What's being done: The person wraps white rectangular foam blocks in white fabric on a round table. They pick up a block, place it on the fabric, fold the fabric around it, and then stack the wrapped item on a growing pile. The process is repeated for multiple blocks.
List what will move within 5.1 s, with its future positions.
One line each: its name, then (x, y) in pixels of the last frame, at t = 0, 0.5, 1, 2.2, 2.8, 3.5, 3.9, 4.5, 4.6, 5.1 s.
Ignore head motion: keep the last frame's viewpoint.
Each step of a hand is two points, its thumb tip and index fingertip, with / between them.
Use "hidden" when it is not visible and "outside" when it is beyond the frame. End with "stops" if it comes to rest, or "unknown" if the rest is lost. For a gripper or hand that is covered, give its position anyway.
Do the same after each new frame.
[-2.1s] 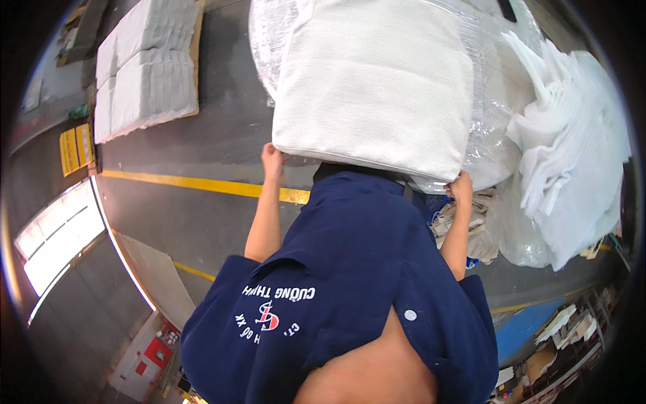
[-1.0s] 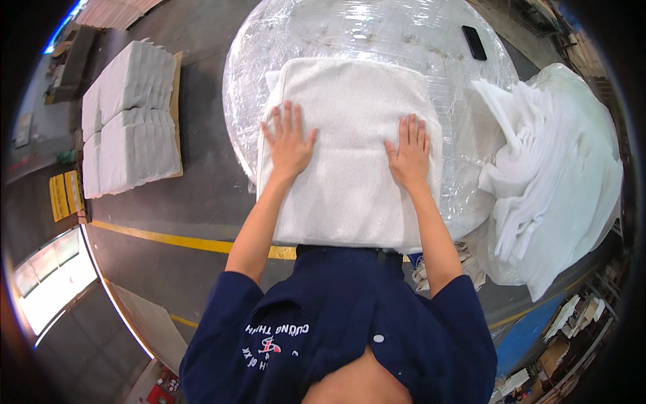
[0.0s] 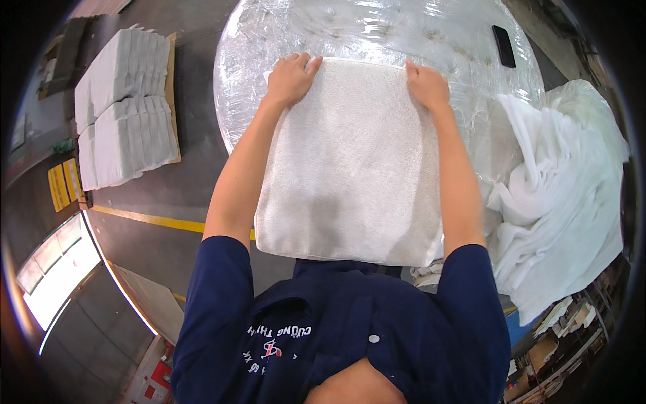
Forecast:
white fabric-covered cushion stack: (351, 160) (356, 160) (352, 157) (354, 157) (354, 170) (350, 182) (347, 181) (344, 169) (344, 170) (354, 177)
left hand: (320, 58)/(308, 60) (289, 60)/(287, 72) (283, 59)/(285, 55) (307, 92)/(280, 96) (290, 201)/(261, 182) (253, 222)/(264, 201) (257, 228)/(266, 216) (276, 222)/(282, 223) (276, 221)/(282, 222) (270, 218)/(279, 202)
right hand: (407, 63)/(413, 71) (442, 90)/(437, 93) (443, 84)/(442, 85) (422, 106)/(439, 119) (370, 214)/(380, 190) (308, 244)/(288, 236) (320, 255)/(307, 248) (318, 242)/(320, 238) (317, 245)/(318, 242) (335, 243)/(326, 239)

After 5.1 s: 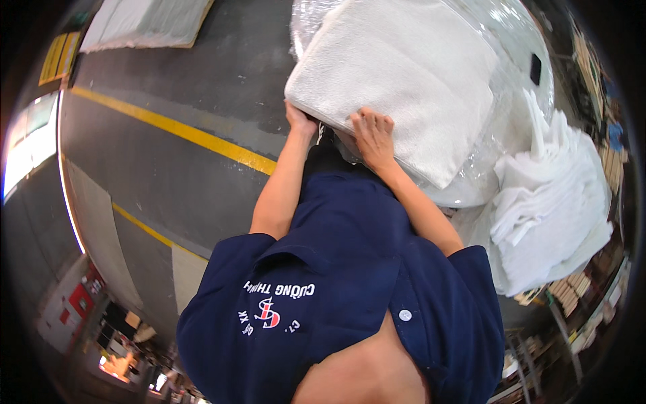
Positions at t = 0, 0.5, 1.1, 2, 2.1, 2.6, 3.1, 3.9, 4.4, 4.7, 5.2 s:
white fabric-covered cushion stack: (396, 83) (396, 77) (408, 75) (408, 69) (404, 69) (407, 72) (400, 73) (401, 68) (397, 70) (395, 69) (397, 74)
left hand: (289, 92)/(303, 83) (306, 113)/(313, 121) (283, 87)/(274, 83) (341, 27)/(321, 15) (353, 18)/(331, 7) outside/(357, 4) outside/(352, 7) outside/(350, 1) outside/(352, 4) outside (350, 1)/outside
right hand: (360, 129)/(357, 117) (419, 187)/(427, 186) (460, 189)/(461, 190) (476, 124)/(481, 125) (470, 112)/(477, 117) (480, 87)/(483, 95) (474, 66)/(465, 91) (486, 79)/(476, 90) (475, 89)/(466, 92) (468, 88)/(466, 91) (469, 93)/(470, 99)

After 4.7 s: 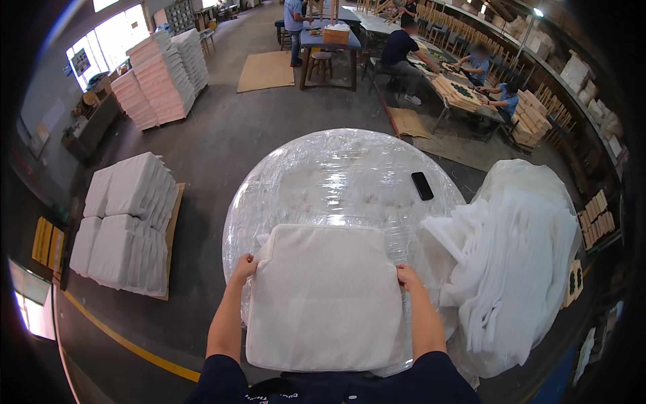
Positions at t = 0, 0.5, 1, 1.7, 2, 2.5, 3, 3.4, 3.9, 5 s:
white fabric-covered cushion stack: (325, 297) (329, 300) (332, 295) (328, 295) (328, 296) (306, 334) (214, 363) (147, 349) (91, 328) (84, 254)
left hand: (264, 257)/(259, 258) (267, 261)/(259, 263) (289, 257)/(277, 260) (257, 268)/(253, 267) (270, 292)/(259, 297) (245, 341)/(248, 341) outside/(197, 401) (134, 391)/(146, 387) (92, 372)/(103, 368) (68, 253)/(74, 261)
right hand: (388, 266)/(389, 268) (392, 268)/(396, 270) (388, 264)/(398, 270) (405, 276)/(407, 275) (388, 300)/(403, 302) (382, 315)/(374, 312) (247, 321)/(258, 318) (157, 311)/(169, 314) (85, 290)/(95, 294) (90, 248)/(100, 257)

